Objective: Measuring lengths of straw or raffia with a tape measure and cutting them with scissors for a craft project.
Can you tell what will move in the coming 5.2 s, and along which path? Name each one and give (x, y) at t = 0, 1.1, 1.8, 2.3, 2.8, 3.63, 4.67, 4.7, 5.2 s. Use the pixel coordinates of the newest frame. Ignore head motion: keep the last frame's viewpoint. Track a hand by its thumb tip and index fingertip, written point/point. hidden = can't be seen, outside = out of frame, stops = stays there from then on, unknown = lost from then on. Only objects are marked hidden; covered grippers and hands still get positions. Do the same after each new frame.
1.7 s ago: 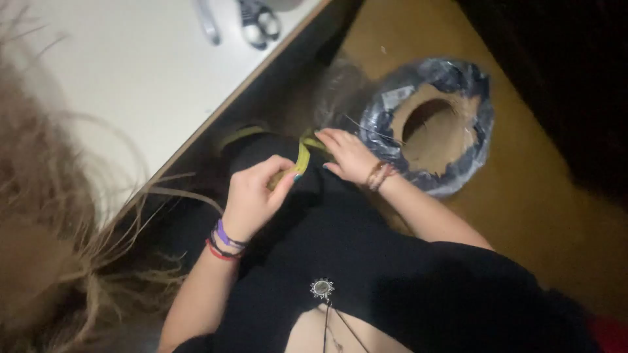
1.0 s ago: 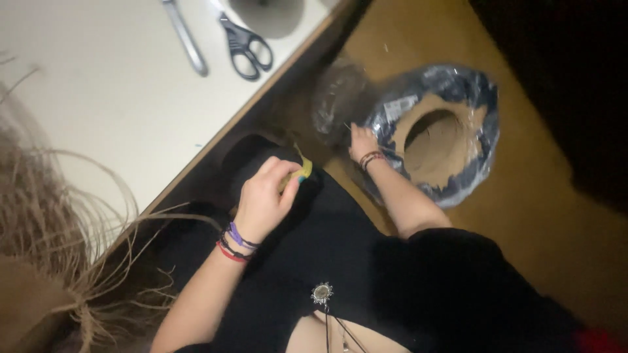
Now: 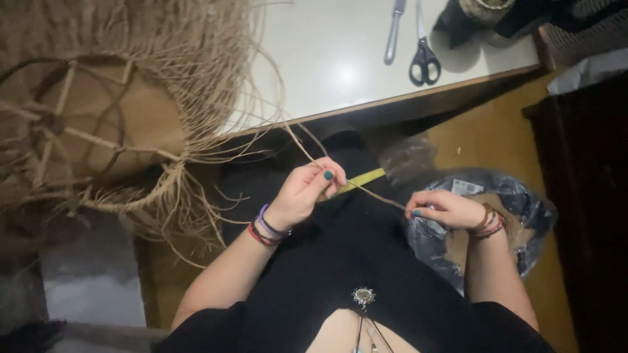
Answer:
yellow tape measure: (361, 179) (285, 215) (289, 203) (295, 199) (293, 200) (154, 56) (157, 54) (166, 86) (167, 190)
straw-fringed lampshade frame: (83, 127) (83, 127) (83, 127) (83, 127) (83, 127) (125, 123) hidden hidden hidden
tan straw strand: (365, 190) (299, 224) (283, 206) (290, 201) (288, 201) (145, 50) hidden hidden (211, 200)
left hand: (332, 170)/(345, 183) (288, 220)/(281, 205) (275, 201)/(277, 193) (278, 196)/(280, 186) (273, 199)/(272, 191) (86, 118)/(79, 133) unknown
right hand: (413, 210)/(410, 216) (317, 218)/(319, 227) (305, 209)/(304, 210) (313, 204)/(310, 206) (312, 197)/(305, 197) (181, 55)/(173, 53) (181, 72)/(182, 76) (192, 90)/(191, 93) (171, 175)/(163, 173)

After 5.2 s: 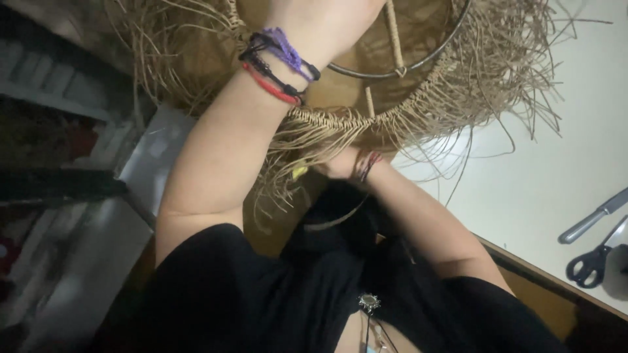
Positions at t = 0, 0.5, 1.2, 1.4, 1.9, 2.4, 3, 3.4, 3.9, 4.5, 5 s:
yellow tape measure: (299, 172) (299, 193) (303, 188) (309, 186) (316, 169) (359, 96) (347, 56) (344, 91) (350, 108) (387, 208) (453, 313)
straw-fringed lampshade frame: hidden (383, 5) outside (338, 3) outside (330, 7) outside (317, 10) (276, 167) stops
tan straw strand: (339, 220) (335, 224) (322, 199) (337, 195) (370, 207) (405, 220) (376, 185) (345, 207) (334, 218) (403, 194) (456, 287)
right hand: (311, 163)/(306, 156) (312, 184)/(311, 185) (319, 179)/(318, 186) (321, 178)/(317, 186) (331, 168)/(324, 170) (348, 69)/(348, 65) (346, 26)/(345, 33) (343, 72)/(343, 73) (353, 100)/(357, 104) (404, 216)/(397, 215) (464, 317)/(457, 302)

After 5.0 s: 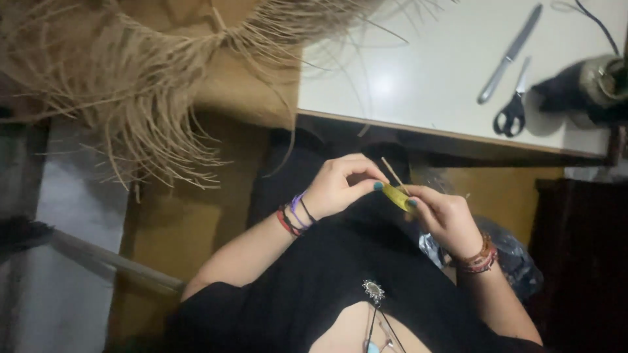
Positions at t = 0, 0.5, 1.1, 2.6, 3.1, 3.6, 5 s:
yellow tape measure: (396, 197) (413, 216) (371, 208) (359, 226) (341, 209) (373, 231) (361, 227)
tan straw strand: (394, 175) (420, 216) (369, 200) (366, 223) (341, 203) (293, 204) (362, 220)
left hand: (382, 183)/(385, 179) (403, 215)/(409, 200) (360, 200)/(364, 184) (360, 221)/(355, 218) (281, 188)/(281, 189) (360, 254)/(375, 214) (322, 212)/(322, 212)
right hand: (409, 198)/(401, 189) (435, 225)/(429, 226) (382, 218)/(385, 215) (368, 224)/(365, 222) (404, 221)/(399, 219) (392, 233)/(390, 234) (412, 228)/(406, 227)

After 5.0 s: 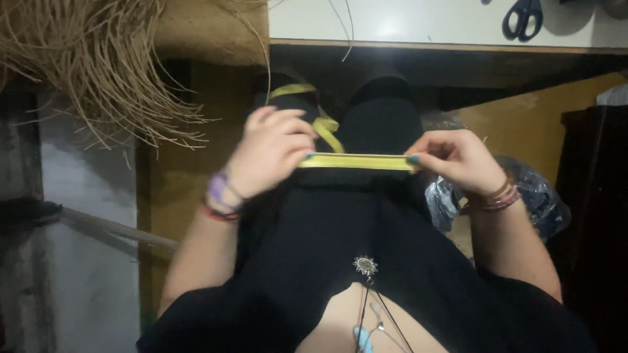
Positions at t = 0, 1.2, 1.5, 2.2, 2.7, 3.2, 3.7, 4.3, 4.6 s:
yellow tape measure: (353, 163) (365, 172) (358, 170) (345, 167) (340, 167) (342, 171) (375, 166) (298, 146) (380, 107)
tan straw strand: (353, 155) (366, 164) (362, 162) (350, 159) (344, 158) (347, 162) (374, 169) (397, 142) (408, 126)
left hand: (309, 152)/(309, 152) (328, 160)/(322, 161) (316, 159)/(311, 162) (281, 154)/(276, 159) (265, 155)/(262, 161) (270, 164)/(267, 172) (360, 164)/(364, 149) (386, 145)/(376, 151) (384, 123)/(388, 135)
right hand: (409, 156)/(403, 156) (410, 165)/(403, 163) (410, 165)/(403, 162) (425, 166)/(420, 163) (424, 166)/(419, 162) (425, 162)/(422, 158) (400, 165)/(398, 161) (417, 137)/(408, 131) (509, 53)/(515, 40)

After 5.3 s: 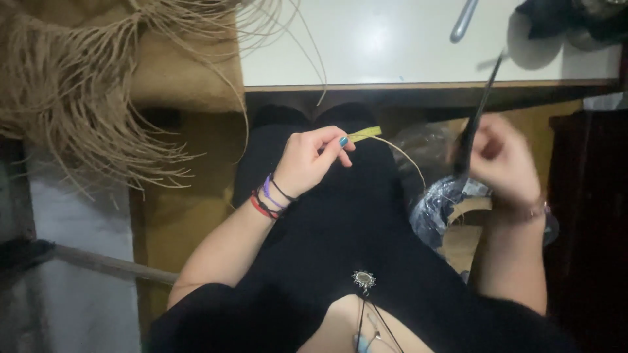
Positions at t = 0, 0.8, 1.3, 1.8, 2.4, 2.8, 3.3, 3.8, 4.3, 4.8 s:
black-handled scissors: (473, 126) (340, 183) (335, 190) (399, 52) (400, 61) stops
tan straw strand: (365, 137) (318, 172) (316, 194) (321, 182) (310, 149) (323, 166) (326, 170) (338, 194) (334, 179) (348, 197)
tan straw strand: hidden hidden hidden (374, 161) (364, 136) (329, 166) (329, 168) (337, 187) (333, 176) (332, 149)
left hand: (342, 138)/(352, 151) (321, 182)/(322, 182) (318, 202)/(319, 221) (324, 189)/(325, 205) (311, 159)/(322, 161) (326, 178)/(333, 185) (299, 156)/(308, 160) (249, 139)/(191, 104) (256, 178)/(258, 187) (358, 229)/(358, 168)
right hand: (456, 156)/(461, 136) (330, 231)/(334, 197) (329, 230)/(328, 205) (410, 77)/(415, 59) (363, 158)/(351, 165) (333, 187)/(320, 196) (355, 179)/(349, 186) (380, 196)/(377, 200) (409, 186)/(409, 185) (358, 200)/(361, 200)

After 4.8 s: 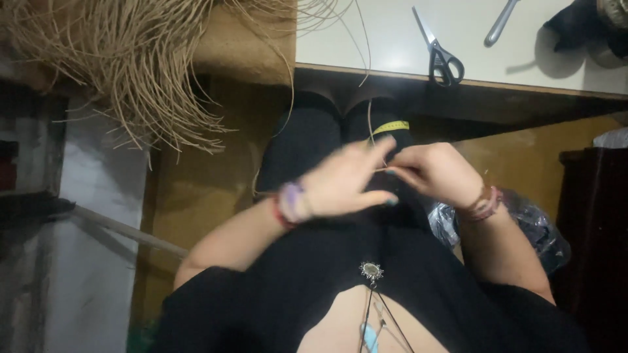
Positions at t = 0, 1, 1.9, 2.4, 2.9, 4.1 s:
black-handled scissors: (440, 55) (440, 55) (440, 55) (440, 55) (439, 74) (437, 68)
tan straw strand: (381, 170) (384, 166) (341, 156) (384, 129) (355, 107) (369, 149)
tan straw strand: (371, 123) (388, 165) (342, 153) (408, 126) (383, 102) (369, 145)
left hand: (389, 197)/(396, 138) (387, 175)/(388, 161) (257, 147)/(261, 152) (375, 133)/(378, 140) (340, 111)/(345, 124) (355, 158)/(357, 172)
right hand: (390, 172)/(393, 174) (383, 168)/(385, 173) (420, 164)/(421, 168) (421, 105)/(420, 97) (439, 109)/(448, 86) (429, 109)/(447, 74)

